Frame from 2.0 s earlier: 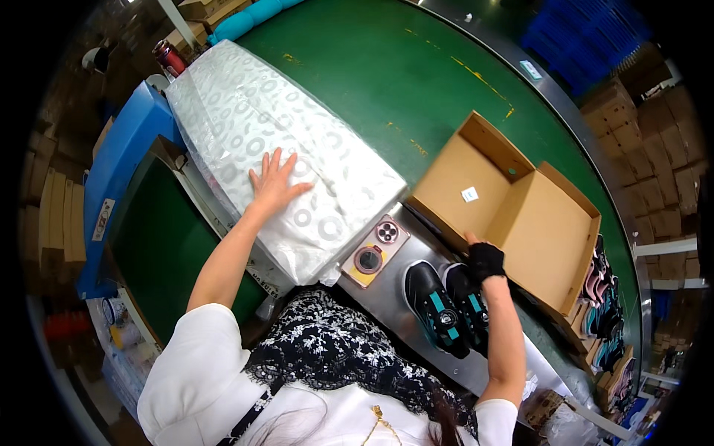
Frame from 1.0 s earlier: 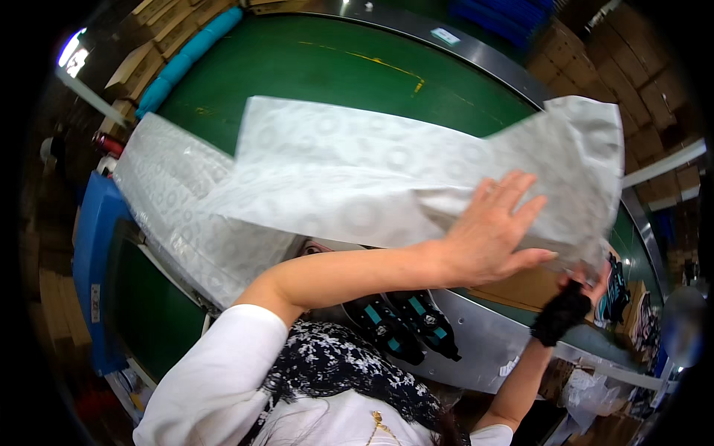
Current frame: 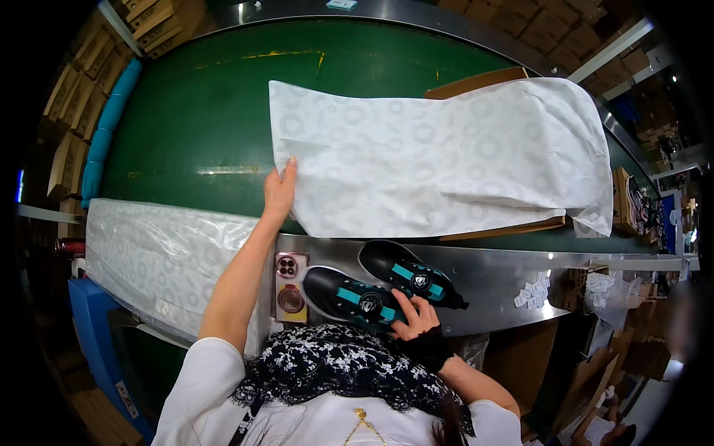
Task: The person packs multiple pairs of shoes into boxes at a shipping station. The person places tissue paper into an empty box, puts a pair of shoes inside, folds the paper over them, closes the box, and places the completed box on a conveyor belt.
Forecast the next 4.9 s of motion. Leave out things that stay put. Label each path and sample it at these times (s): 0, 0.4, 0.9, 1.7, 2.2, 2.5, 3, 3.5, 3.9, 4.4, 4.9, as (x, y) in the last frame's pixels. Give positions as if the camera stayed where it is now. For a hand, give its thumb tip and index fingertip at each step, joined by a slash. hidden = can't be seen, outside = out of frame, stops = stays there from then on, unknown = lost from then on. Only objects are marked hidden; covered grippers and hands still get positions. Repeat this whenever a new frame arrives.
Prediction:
brown cardboard shoebox: (491, 156) (491, 156) (491, 156) (491, 156) (491, 156) (409, 170) (345, 166) (242, 174) (150, 335) (198, 415) (198, 415)
black and teal sneaker: (351, 299) (409, 149) hidden hidden hidden hidden hidden hidden hidden hidden hidden
black and teal sneaker: (409, 274) (409, 274) (409, 274) (396, 258) (344, 154) (382, 171) hidden hidden hidden hidden hidden
patterned white tissue sheet: (441, 162) (428, 140) (411, 142) (399, 160) (399, 160) (399, 160) hidden hidden hidden hidden hidden
black and pink sneaker: (515, 198) (515, 198) (515, 198) (515, 198) (515, 198) (515, 198) (515, 198) (444, 131) (449, 125) (407, 169) (373, 260)
black and pink sneaker: (515, 142) (515, 142) (515, 142) (515, 142) (515, 142) (515, 142) (515, 142) (480, 107) (477, 107) (444, 124) (415, 205)
left hand: (295, 160)/(295, 165) (264, 148)/(260, 153) (373, 179)/(369, 158) (372, 287)/(377, 245) (333, 145)/(338, 158) (374, 177)/(373, 192) (300, 174)/(305, 179) (183, 195)/(214, 187) (154, 381)/(156, 360) (155, 327)/(155, 318) (371, 187)/(371, 185)
right hand: (399, 327)/(403, 320) (402, 189)/(412, 196) (408, 217)/(418, 192) (447, 276)/(425, 260) (407, 291)/(404, 266) (407, 244)/(415, 236) (403, 236)/(385, 208) (464, 156)/(470, 123) (468, 156)/(479, 134) (448, 179)/(460, 150) (400, 277)/(419, 234)

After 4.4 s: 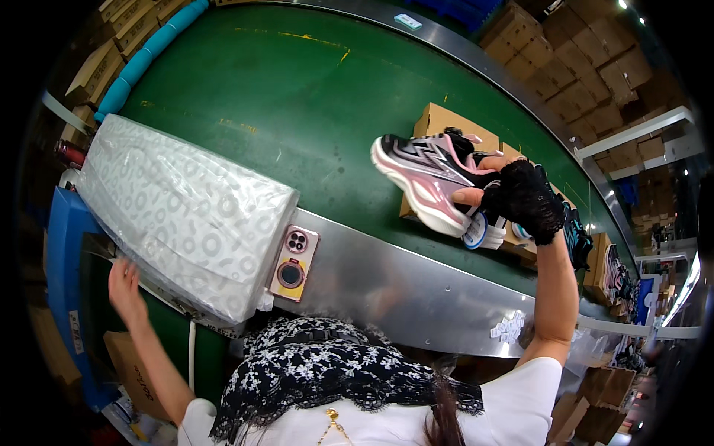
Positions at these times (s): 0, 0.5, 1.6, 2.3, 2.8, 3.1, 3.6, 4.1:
black and pink sneaker: (430, 182) (372, 260) (330, 292) (330, 292) (331, 290) (345, 297) stops
black and pink sneaker: (466, 156) (422, 220) (377, 264) (377, 264) (407, 314) (412, 318) stops
brown cardboard shoebox: (446, 139) (446, 139) (437, 169) (494, 222) (486, 217) (486, 217) (463, 205) (455, 203)
small white desiccant packet: hidden hidden hidden hidden (485, 328) (493, 266) (389, 192) (389, 192)
left hand: (119, 267)/(122, 258) (391, 189)/(388, 189) (419, 168)/(414, 146) (406, 198)/(389, 197) (380, 275)/(371, 257) (350, 241)/(348, 227) (193, 242)/(172, 221) (174, 219)/(169, 219)
right hand: (464, 201)/(479, 181) (399, 280)/(427, 244) (431, 315)/(444, 294) (544, 292)/(542, 286) (478, 330)/(482, 330) (491, 281)/(498, 274) (403, 250)/(399, 240) (396, 247)/(391, 234)

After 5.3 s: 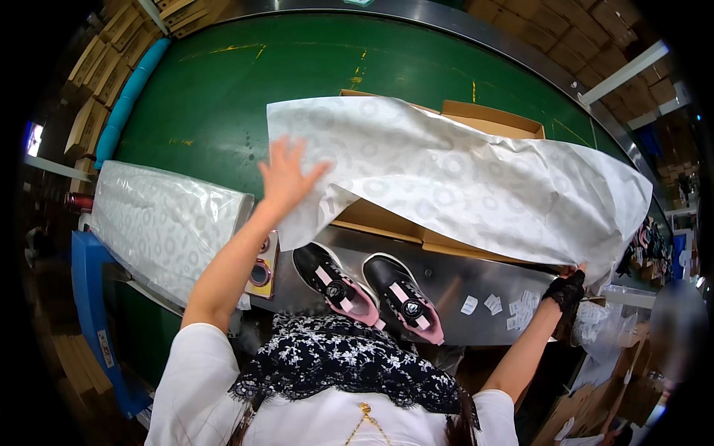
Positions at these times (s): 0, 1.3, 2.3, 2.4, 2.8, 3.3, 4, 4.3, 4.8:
black and pink sneaker: (337, 285) (461, 175) hidden hidden hidden hidden hidden hidden hidden
black and pink sneaker: (403, 297) (403, 297) (403, 298) (403, 300) (383, 278) (364, 168) hidden hidden hidden
brown cardboard shoebox: (435, 212) (435, 212) (435, 212) (435, 212) (435, 212) (435, 212) (362, 151) (358, 161) (252, 169)
patterned white tissue sheet: (457, 184) (398, 152) (423, 179) (417, 176) (408, 165) (408, 165) hidden hidden hidden
left hand: (327, 177)/(304, 149) (259, 127)/(239, 120) (382, 194)/(383, 163) (370, 187)/(374, 163) (359, 303)/(374, 242) (348, 211)/(335, 180) (273, 159)/(291, 161) (313, 173)/(316, 179) (208, 166)/(250, 164)
right hand: (584, 263)/(582, 262) (470, 197)/(469, 202) (413, 334)/(429, 300) (412, 335)/(428, 302) (401, 304)/(407, 262) (442, 248)/(445, 232) (399, 237)/(406, 215) (403, 229)/(389, 202) unknown

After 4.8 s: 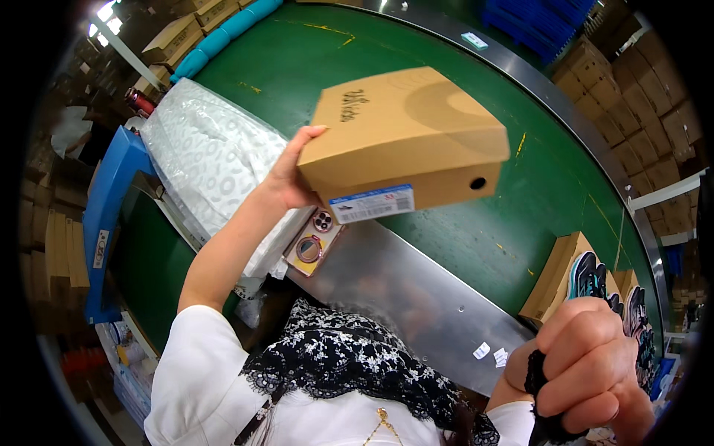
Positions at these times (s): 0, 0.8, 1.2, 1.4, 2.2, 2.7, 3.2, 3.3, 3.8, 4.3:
brown cardboard shoebox: (404, 145) (160, 273) (170, 289) (170, 289) hidden hidden hidden hidden hidden hidden
black and teal sneaker: (582, 277) (582, 277) (579, 281) (582, 283) (460, 312) (427, 315) stops
black and teal sneaker: (600, 281) (600, 281) (598, 294) (600, 295) (483, 289) (448, 281) stops
brown cardboard shoebox: (558, 279) (558, 279) (558, 279) (558, 279) (558, 279) (577, 289) (544, 256) (544, 254) (541, 251) (534, 238)
small white desiccant packet: (481, 350) (481, 350) (481, 350) (481, 350) (481, 350) (481, 350) (489, 349) (484, 348) (469, 209) (469, 209)
patterned white tissue sheet: hidden hidden hidden hidden hidden hidden hidden hidden (249, 171) (246, 187)
left hand: (322, 125)/(354, 142) (164, 236)/(179, 247) (274, 161)/(274, 154) (395, 208)/(393, 197) (489, 274)/(486, 257) (501, 299)/(502, 272) (465, 265)/(457, 255) (463, 256)/(458, 245) (270, 202)/(249, 189) (202, 155)/(203, 163)
right hand: outside (467, 340)/(473, 331) (561, 311)/(579, 301) (565, 310)/(573, 308) (449, 335)/(469, 320) (530, 311)/(553, 295) (499, 349)/(503, 340) (482, 349)/(488, 342) (484, 273)/(485, 254) (479, 269)/(470, 253)

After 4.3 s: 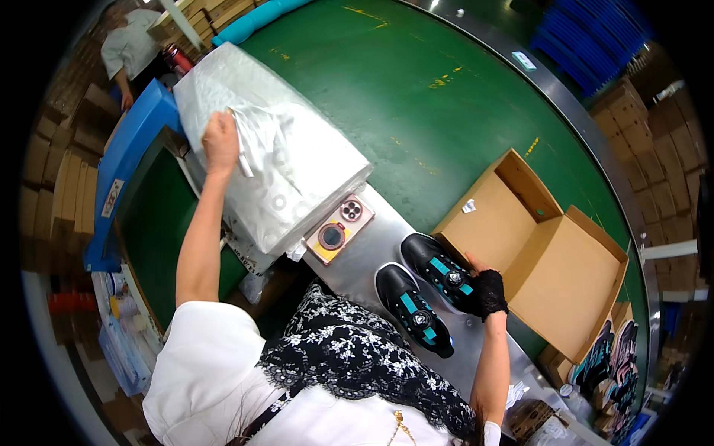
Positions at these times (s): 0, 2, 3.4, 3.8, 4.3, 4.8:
black and teal sneaker: (414, 310) (415, 323) (608, 298) (520, 243) (581, 288) (502, 215)
brown cardboard shoebox: (533, 251) (572, 262) stops
patterned white tissue sheet: (268, 151) (556, 276) (494, 208) (503, 220) (501, 209) (524, 196)
left hand: (233, 114)/(232, 121) (442, 168)/(429, 160) (415, 110)/(390, 118) (441, 85)/(405, 89) (424, 90)/(389, 93) (471, 99)/(460, 98)
right hand: (475, 274)/(469, 256) (451, 369)/(460, 361) (598, 335)/(594, 324) (524, 268)/(517, 268) (577, 324)/(569, 310) (495, 227)/(488, 238)

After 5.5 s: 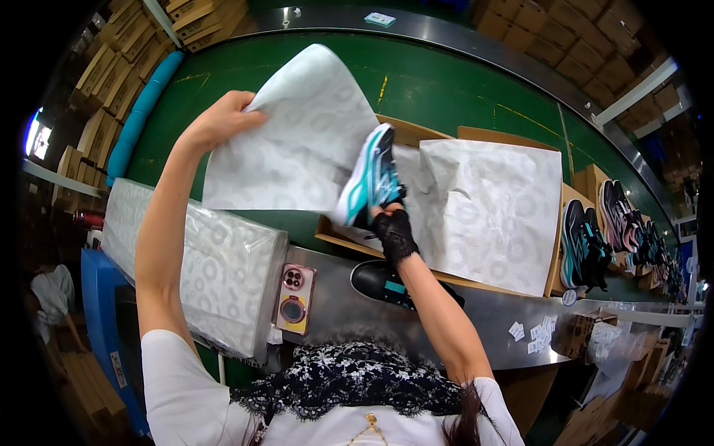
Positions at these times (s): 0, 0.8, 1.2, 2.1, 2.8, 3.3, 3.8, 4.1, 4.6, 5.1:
black and teal sneaker: (399, 287) (407, 289) (411, 278) hidden hidden hidden hidden hidden hidden hidden
brown cardboard shoebox: (441, 206) (441, 206) (441, 206) (421, 190) (384, 191) (159, 294) (184, 394) (184, 394) (184, 394) hidden
patterned white tissue sheet: (390, 178) (435, 201) (439, 202) hidden hidden hidden hidden hidden hidden hidden
black and teal sneaker: (575, 243) (575, 243) (575, 243) (575, 243) (575, 243) (575, 243) (554, 240) (520, 274) (392, 320) (362, 329)
black and teal sneaker: (595, 245) (595, 245) (595, 245) (595, 245) (595, 245) (595, 245) (583, 244) (554, 265) (420, 308) (375, 304)
brown cardboard shoebox: (567, 240) (567, 240) (567, 240) (567, 240) (567, 240) (567, 240) (567, 240) (567, 240) (567, 240) (507, 252)
left hand: (270, 118)/(271, 115) (402, 227)/(401, 194) (380, 295)/(377, 233) (345, 181)/(354, 185) (307, 182)/(340, 182) (153, 349)/(163, 325) (186, 315)/(197, 310) (352, 264)/(350, 252) (388, 275)/(385, 262) (418, 311)/(404, 293)
right hand: (372, 210)/(380, 208) (441, 319)/(446, 306) (437, 299)/(458, 270) (456, 270)/(456, 246) (537, 364)/(572, 358) unknown

